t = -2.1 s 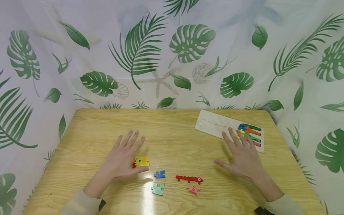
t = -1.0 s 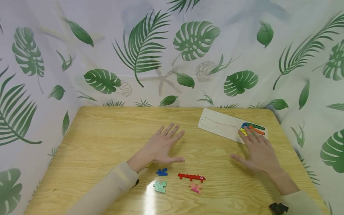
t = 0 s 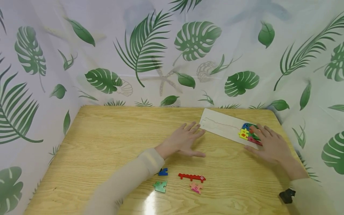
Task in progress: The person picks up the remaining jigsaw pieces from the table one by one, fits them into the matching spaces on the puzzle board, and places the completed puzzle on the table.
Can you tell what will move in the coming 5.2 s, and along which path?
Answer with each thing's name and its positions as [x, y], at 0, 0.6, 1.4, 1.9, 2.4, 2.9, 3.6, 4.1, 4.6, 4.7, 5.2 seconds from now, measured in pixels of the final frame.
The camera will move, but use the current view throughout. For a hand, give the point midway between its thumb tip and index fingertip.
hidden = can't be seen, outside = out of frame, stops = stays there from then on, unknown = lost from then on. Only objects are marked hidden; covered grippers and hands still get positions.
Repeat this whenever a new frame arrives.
wooden giraffe puzzle board: [233, 127] [233, 127] [234, 128] [234, 128] [231, 129] [229, 130] [224, 131] [221, 133] [217, 134] [217, 133] [213, 135]
right hand: [247, 134] [251, 131] [252, 130] [251, 129] [249, 130] [249, 132] [243, 134] [241, 136] [238, 138] [238, 138] [235, 141]

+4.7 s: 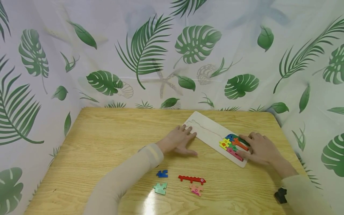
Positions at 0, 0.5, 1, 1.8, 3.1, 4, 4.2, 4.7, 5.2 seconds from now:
wooden giraffe puzzle board: [217, 136] [213, 137] [210, 137] [205, 138] [199, 138] [196, 139] [194, 139] [192, 139] [190, 139]
right hand: [238, 141] [235, 143] [232, 145] [228, 148] [222, 150] [217, 153] [217, 153] [213, 154] [211, 155]

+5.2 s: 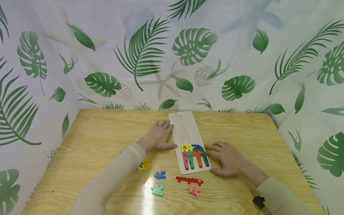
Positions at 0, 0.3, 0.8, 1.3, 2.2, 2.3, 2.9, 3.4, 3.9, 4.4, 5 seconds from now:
wooden giraffe puzzle board: [188, 140] [187, 140] [185, 140] [182, 139] stops
right hand: [209, 156] [207, 157] [204, 156] [201, 157] [199, 149] [198, 148] [197, 146] unknown

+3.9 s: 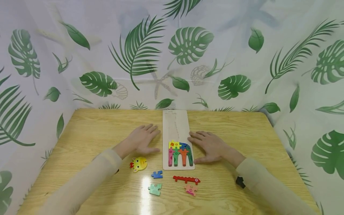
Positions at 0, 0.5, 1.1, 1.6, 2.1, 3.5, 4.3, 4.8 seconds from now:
yellow giraffe head puzzle piece: [139, 164] [139, 164] [139, 164] [139, 163] [139, 162] [139, 156] stops
left hand: [167, 137] [160, 146] [154, 154] [153, 156] [152, 158] [151, 152] [145, 154] [146, 154]

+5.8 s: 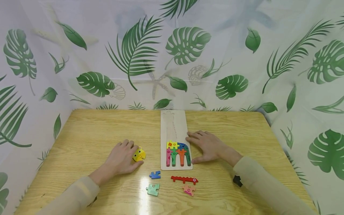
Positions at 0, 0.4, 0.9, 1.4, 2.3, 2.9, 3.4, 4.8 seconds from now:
yellow giraffe head puzzle piece: [139, 155] [139, 155] [138, 155] [137, 157] [138, 157] [139, 154] [144, 150] [159, 137]
left hand: [148, 151] [149, 151] [148, 151] [146, 152] [145, 153] [146, 151] [151, 147] [164, 134]

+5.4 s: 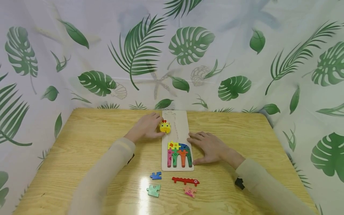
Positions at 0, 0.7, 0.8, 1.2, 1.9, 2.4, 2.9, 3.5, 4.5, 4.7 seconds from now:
yellow giraffe head puzzle piece: [165, 127] [166, 123] [166, 122] [168, 121] [169, 118] stops
left hand: [170, 126] [171, 121] [171, 121] [173, 119] [174, 116] [175, 116] [175, 117] [175, 117] [173, 124] [173, 126]

